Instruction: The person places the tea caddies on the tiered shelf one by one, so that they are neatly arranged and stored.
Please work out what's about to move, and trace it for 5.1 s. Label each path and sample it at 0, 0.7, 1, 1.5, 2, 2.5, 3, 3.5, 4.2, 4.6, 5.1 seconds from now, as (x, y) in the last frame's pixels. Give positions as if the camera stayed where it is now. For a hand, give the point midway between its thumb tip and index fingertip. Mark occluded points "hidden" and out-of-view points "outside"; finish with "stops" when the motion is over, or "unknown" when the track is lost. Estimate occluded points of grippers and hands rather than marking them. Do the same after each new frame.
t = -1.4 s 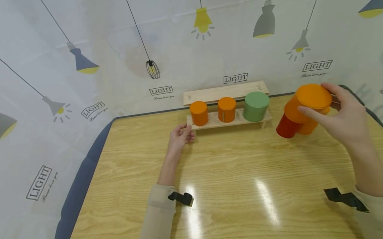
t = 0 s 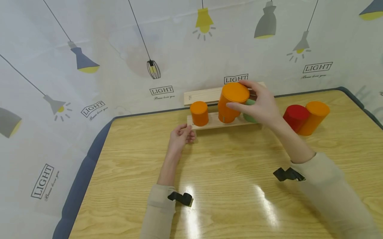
short wide orange tea caddy: (233, 100) (209, 88) (201, 86) (196, 84) stops
right hand: (232, 94) (208, 84) (200, 82) (194, 81) (193, 83) (196, 83) (210, 78) (223, 86) (248, 94) (267, 96) (292, 97)

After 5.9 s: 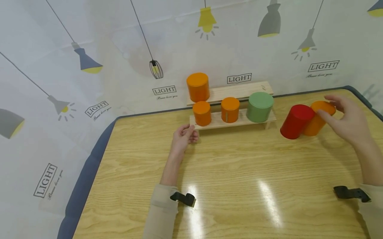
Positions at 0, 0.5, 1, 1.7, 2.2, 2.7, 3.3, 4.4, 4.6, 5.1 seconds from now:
tall orange tea caddy: (319, 118) (319, 117) (320, 117) (338, 104) (334, 95) (305, 91) (275, 83) (231, 78) (229, 77) (227, 77)
right hand: (315, 104) (313, 107) (317, 107) (338, 95) (335, 86) (304, 84) (275, 77) (230, 71) (227, 70) (226, 71)

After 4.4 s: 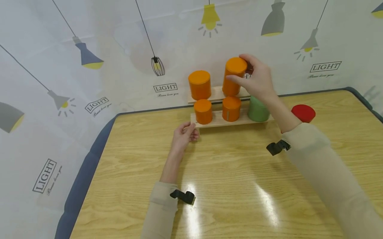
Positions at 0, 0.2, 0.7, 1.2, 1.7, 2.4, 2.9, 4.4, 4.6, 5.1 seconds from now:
tall red tea caddy: (302, 115) (302, 115) (302, 115) (302, 115) (302, 115) (302, 115) (302, 115) (302, 115) (302, 115) (307, 121)
right hand: (232, 69) (229, 68) (228, 69) (226, 70) (233, 65) (249, 72) (267, 84) (296, 105) (295, 109) (296, 114)

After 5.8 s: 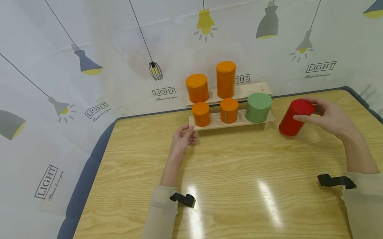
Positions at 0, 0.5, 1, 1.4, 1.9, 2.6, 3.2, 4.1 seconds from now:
tall red tea caddy: (296, 118) (301, 106) (305, 91) (306, 83) (285, 76) (263, 73) (255, 76) (254, 76)
right hand: (293, 110) (298, 98) (304, 84) (307, 76) (287, 70) (264, 66) (255, 67) (253, 68)

